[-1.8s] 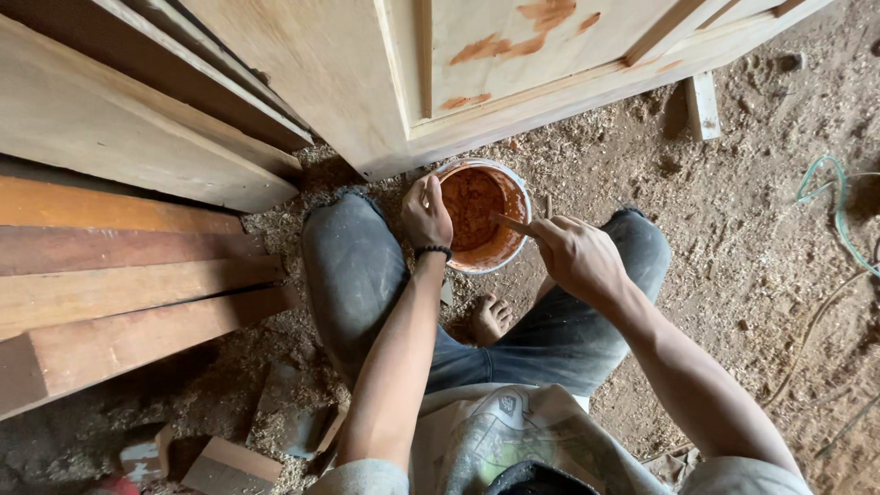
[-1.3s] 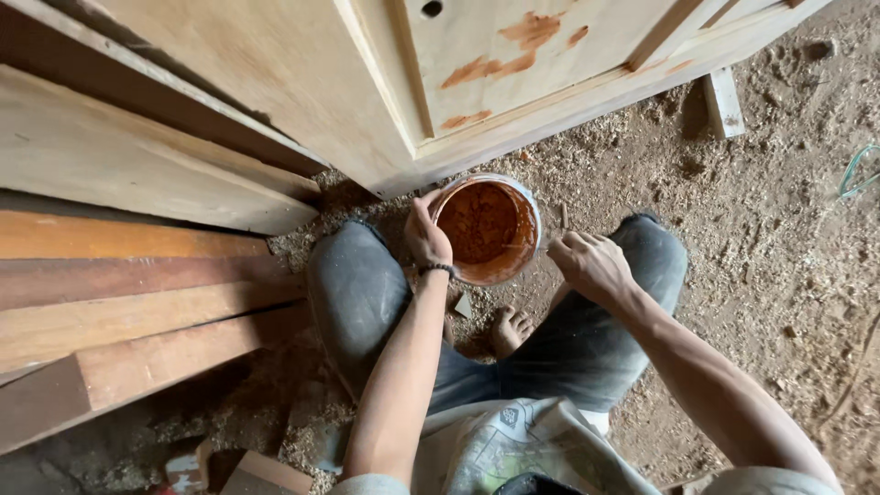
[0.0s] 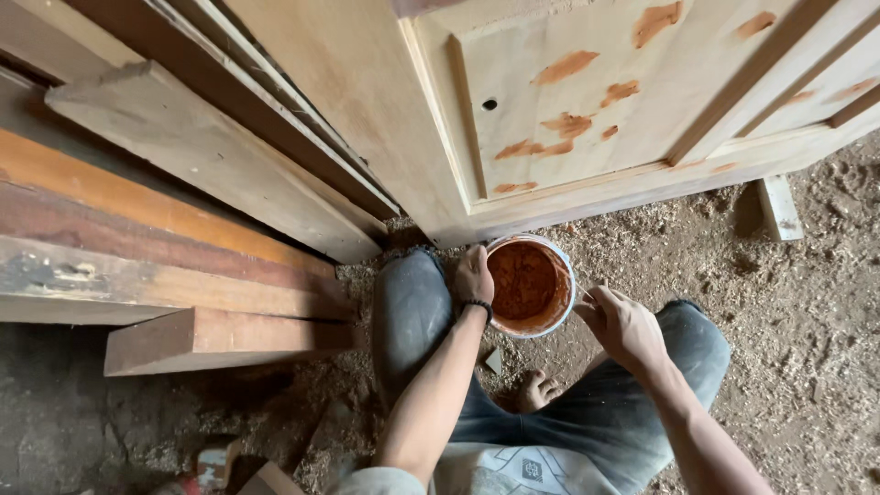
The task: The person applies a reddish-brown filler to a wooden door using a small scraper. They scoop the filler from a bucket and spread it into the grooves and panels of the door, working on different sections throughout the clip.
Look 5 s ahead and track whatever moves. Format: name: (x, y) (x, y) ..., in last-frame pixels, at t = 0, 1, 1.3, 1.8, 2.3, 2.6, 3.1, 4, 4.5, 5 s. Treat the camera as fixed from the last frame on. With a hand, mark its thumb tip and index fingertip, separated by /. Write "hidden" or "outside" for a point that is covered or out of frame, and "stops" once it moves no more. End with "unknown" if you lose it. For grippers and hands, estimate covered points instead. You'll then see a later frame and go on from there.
white bucket of reddish-brown filler: (525, 286) (529, 291) (533, 272) (700, 320) outside outside hidden hidden hidden hidden
small scraper with green handle: (586, 301) (574, 308) (607, 313) (806, 420) outside outside hidden hidden hidden hidden
left hand: (480, 249)/(480, 247) (503, 272)/(502, 269) (560, 294)/(550, 311) (715, 356)/(709, 372) outside outside unknown
right hand: (584, 320)/(592, 316) (563, 331)/(572, 333) (578, 321)/(589, 348) (776, 402)/(766, 403) outside outside unknown

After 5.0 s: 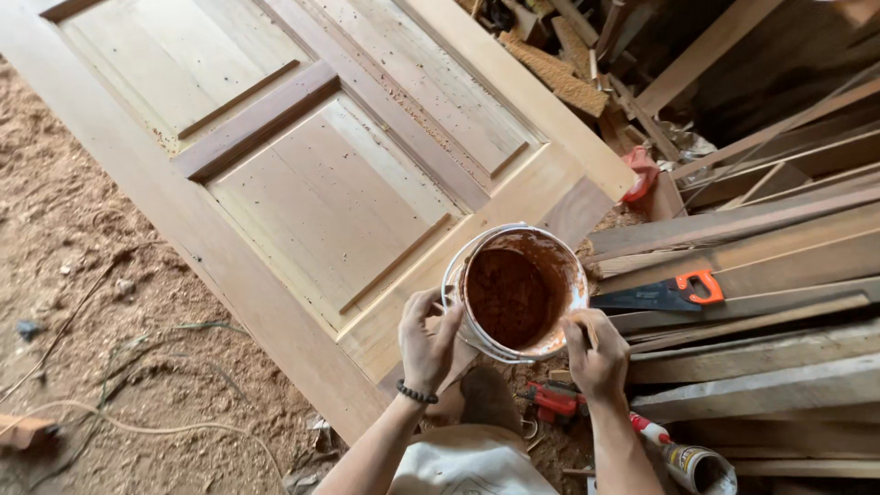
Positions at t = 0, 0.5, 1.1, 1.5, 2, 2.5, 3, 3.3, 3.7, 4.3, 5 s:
white bucket of reddish-brown filler: (514, 294) (572, 241) (607, 187) (612, 189) (611, 188) (607, 189) (597, 179) (549, 105) (508, 59) stops
small scraper with green handle: (584, 334) (651, 240) (632, 174) (603, 193) (606, 196) (603, 204) (668, 148) (646, 92) (586, 56) (573, 162) (520, 231)
left hand: (470, 314)/(454, 293) (536, 284)/(510, 256) (583, 212)/(546, 186) (588, 207)/(552, 182) (588, 203)/(552, 180) (573, 209)/(547, 190) (618, 218)/(571, 207) (574, 144)/(511, 167) (538, 106)/(507, 113) (502, 218)/(481, 182) (439, 226)/(405, 207)
right hand: (565, 323)/(567, 330) (639, 237)/(640, 236) (600, 211)/(604, 223) (576, 220)/(579, 229) (576, 228)/(583, 232) (606, 206)/(616, 202) (674, 152)/(683, 161) (644, 79)/(636, 90) (588, 34)/(576, 40) (578, 146)/(556, 147) (526, 247)/(519, 244)

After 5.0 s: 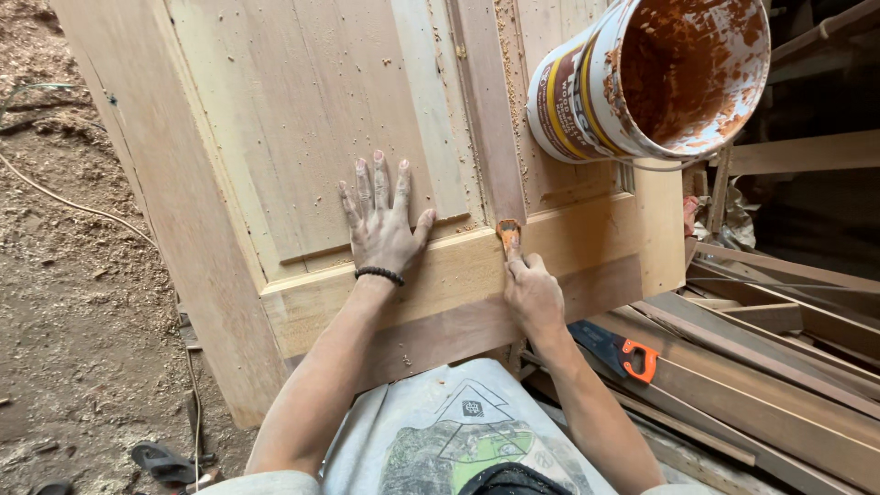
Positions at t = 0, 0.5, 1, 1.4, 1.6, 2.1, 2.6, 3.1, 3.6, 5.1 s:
small scraper with green handle: (516, 257) (532, 253) (519, 274) (528, 254) (532, 256) (536, 265) (535, 270) (539, 262) (542, 260) (381, 358)
left hand: (435, 220)/(407, 173) (435, 220)/(407, 172) (434, 221)/(407, 173) (434, 219)/(406, 172) (434, 218)/(406, 171) (434, 220)/(407, 171) (434, 221)/(407, 172) (434, 221)/(407, 173) (435, 219)/(408, 171) (233, 429)/(159, 457)
right hand: (511, 278)/(506, 269) (531, 273)/(528, 258) (515, 292)/(513, 283) (527, 271)/(521, 259) (531, 272)/(525, 260) (533, 278)/(525, 263) (530, 288)/(521, 268) (531, 266)/(525, 259) (536, 261)/(529, 252) (380, 367)/(345, 352)

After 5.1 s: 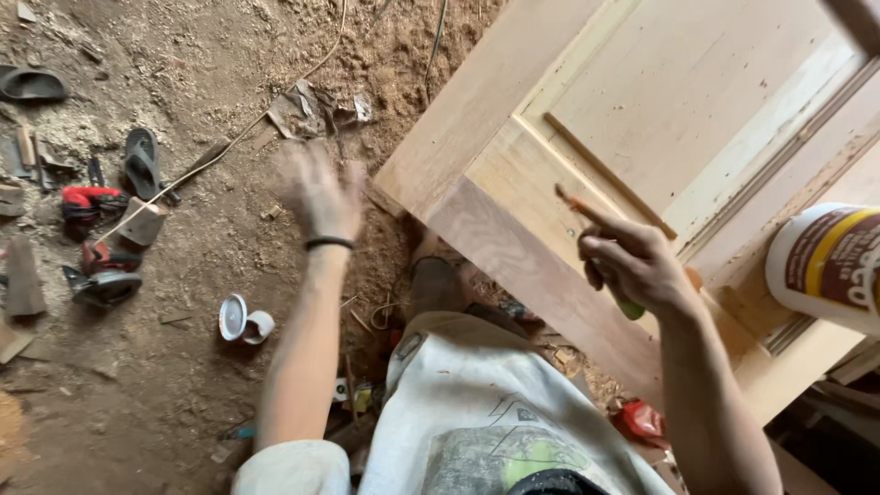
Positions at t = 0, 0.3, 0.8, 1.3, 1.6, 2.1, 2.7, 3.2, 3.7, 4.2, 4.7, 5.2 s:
small scraper with green handle: (601, 247) (553, 221) (522, 149) (530, 150) (523, 156) (484, 200) (461, 244) (469, 227) (453, 219) (448, 234) (489, 197) (484, 266)
left hand: (366, 184)/(314, 137) (475, 245)/(469, 205) (438, 139)/(439, 146) (436, 138)/(439, 148) (429, 127)/(434, 142) (430, 127)/(436, 143) (429, 125)/(439, 143) (423, 121)/(435, 141) (422, 119)/(435, 154) (419, 118)/(431, 153) (418, 120)/(429, 155) (424, 123)/(433, 159)
right hand: (591, 252)/(575, 216) (547, 217)/(533, 186) (517, 166)/(506, 135) (524, 161)/(517, 142) (522, 170)/(519, 171) (476, 208)/(480, 206) (467, 265)/(459, 223) (452, 228)/(456, 217) (446, 236)/(445, 202) (435, 234)/(444, 218) (464, 204)/(469, 212) (470, 264)/(474, 274)

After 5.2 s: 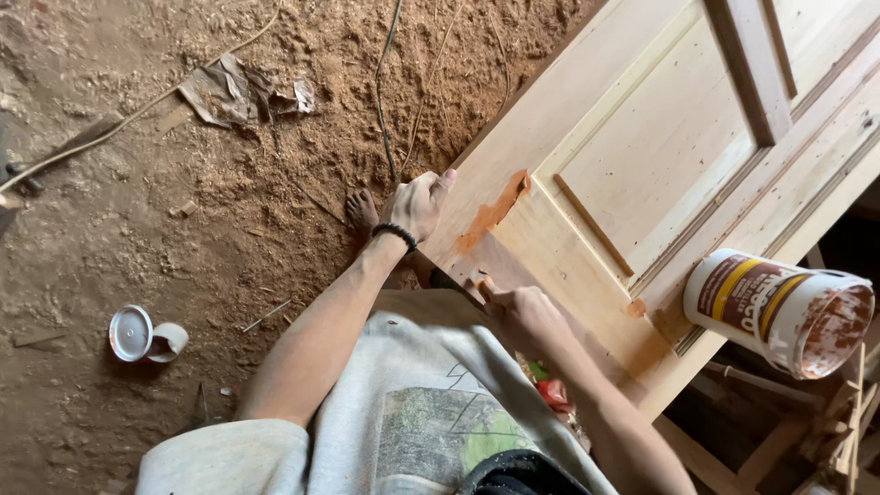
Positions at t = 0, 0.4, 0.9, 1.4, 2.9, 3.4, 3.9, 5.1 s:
small scraper with green handle: (503, 313) (548, 218) (502, 297) (497, 313) (625, 258) (588, 156) (597, 92) (537, 20)
left hand: (452, 178)/(444, 203) (448, 181)/(440, 207) (455, 178)/(447, 204) (454, 180)/(445, 202) (544, 164)/(544, 105) (574, 60)/(556, 43) (559, 59)/(552, 53) outside
right hand: (492, 313)/(492, 320) (534, 211)/(528, 198) (493, 292)/(485, 292) (491, 331)/(487, 315) (640, 252)/(635, 226) (605, 165)/(610, 137) (611, 106)/(620, 81) (531, 4)/(541, 38)

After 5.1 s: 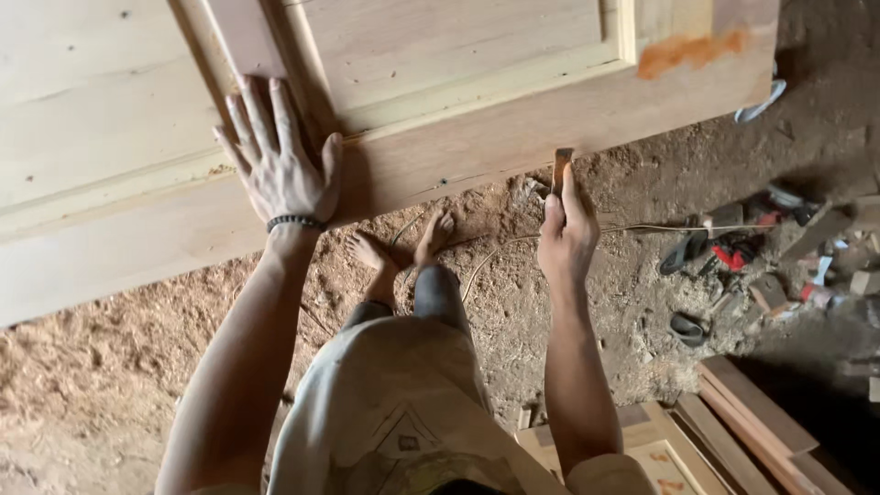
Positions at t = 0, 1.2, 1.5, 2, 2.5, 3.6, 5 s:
small scraper with green handle: (560, 193) (562, 218) (569, 197) (595, 197) (601, 196) (541, 219) (514, 247)
right hand: (557, 207)/(568, 178) (552, 215)/(552, 205) (568, 202)/(566, 183) (587, 199)/(587, 186) (589, 200)/(587, 190) (530, 219)/(534, 202) (514, 232)/(515, 210)

